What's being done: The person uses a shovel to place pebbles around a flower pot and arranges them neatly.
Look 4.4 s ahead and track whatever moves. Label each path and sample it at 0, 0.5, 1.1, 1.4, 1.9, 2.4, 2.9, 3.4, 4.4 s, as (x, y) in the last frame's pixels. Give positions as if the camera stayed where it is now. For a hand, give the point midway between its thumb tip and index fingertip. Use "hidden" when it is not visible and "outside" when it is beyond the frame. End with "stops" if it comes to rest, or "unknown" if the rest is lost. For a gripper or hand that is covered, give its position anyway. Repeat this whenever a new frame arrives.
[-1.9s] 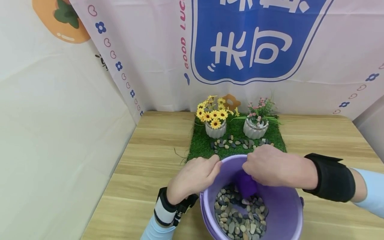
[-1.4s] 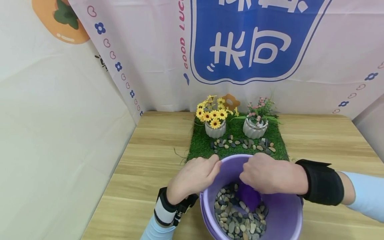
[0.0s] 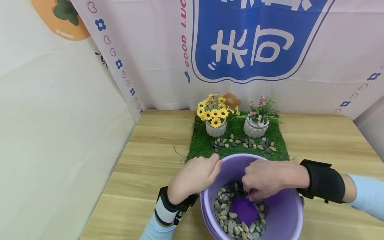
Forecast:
purple toy shovel with pink handle: (244, 211) (239, 215) (239, 214) (239, 213) (241, 200) (243, 182) (241, 161) (235, 135) (225, 141)
small scoopful of cream and grey pebbles: hidden hidden (229, 226) (229, 224) (229, 209) (230, 188) (229, 165) (223, 138) (215, 143)
right hand: (248, 199) (247, 201) (247, 198) (251, 195) (260, 183) (264, 165) (266, 148) (257, 131) (240, 138)

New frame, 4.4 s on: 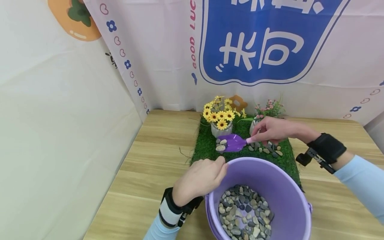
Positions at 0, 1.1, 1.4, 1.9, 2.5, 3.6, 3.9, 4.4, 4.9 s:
purple toy shovel with pink handle: (231, 143) (222, 147) (221, 147) (223, 143) (237, 136) (268, 139) (271, 150) (269, 174) (272, 181)
small scoopful of cream and grey pebbles: (221, 145) (214, 148) stops
right hand: (246, 141) (232, 145) (231, 145) (231, 140) (248, 135) (294, 147) (303, 155) (304, 178) (311, 188)

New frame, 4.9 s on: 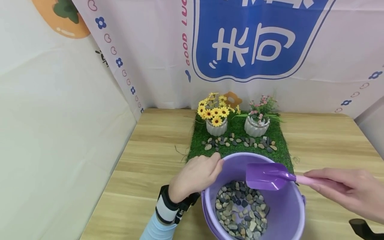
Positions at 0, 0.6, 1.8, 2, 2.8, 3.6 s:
purple toy shovel with pink handle: (266, 176) (304, 130) (330, 140) (327, 141) (322, 146) (321, 145)
right hand: (304, 182) (316, 158) (330, 158) (328, 161) (324, 164) (318, 161)

